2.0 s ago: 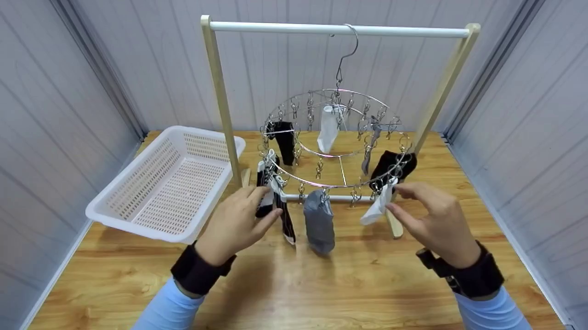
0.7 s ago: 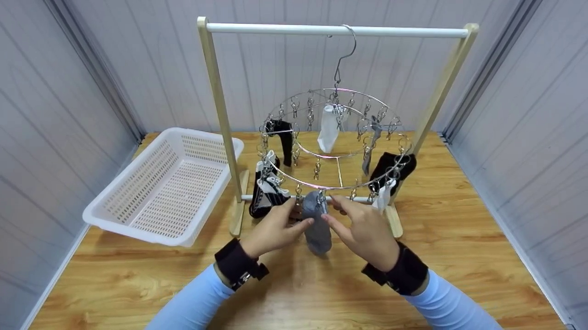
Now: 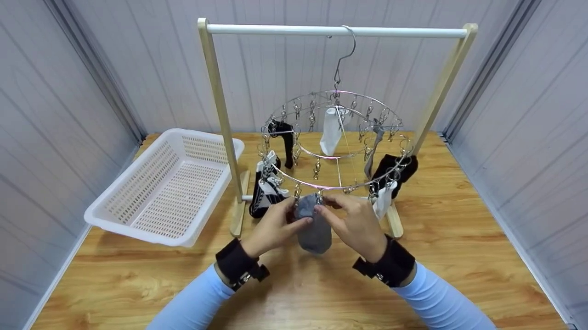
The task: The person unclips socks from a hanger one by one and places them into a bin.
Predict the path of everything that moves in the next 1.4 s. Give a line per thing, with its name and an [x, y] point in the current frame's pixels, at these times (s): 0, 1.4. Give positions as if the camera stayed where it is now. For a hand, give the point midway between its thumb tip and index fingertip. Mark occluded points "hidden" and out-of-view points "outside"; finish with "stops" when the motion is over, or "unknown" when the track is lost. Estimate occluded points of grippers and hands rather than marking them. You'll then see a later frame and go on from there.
gray ankle sock: [314, 225] [294, 243]
left hand: [307, 213] [291, 237]

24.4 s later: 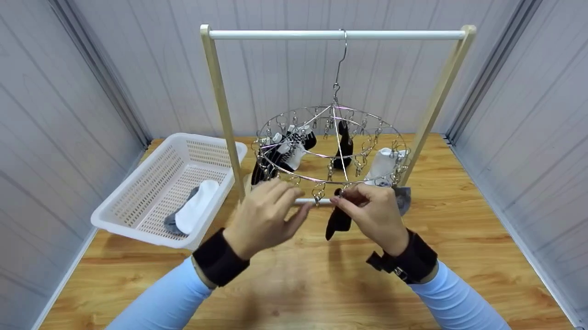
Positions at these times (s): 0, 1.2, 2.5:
black ankle sock: [338, 219] [332, 216] [282, 208]

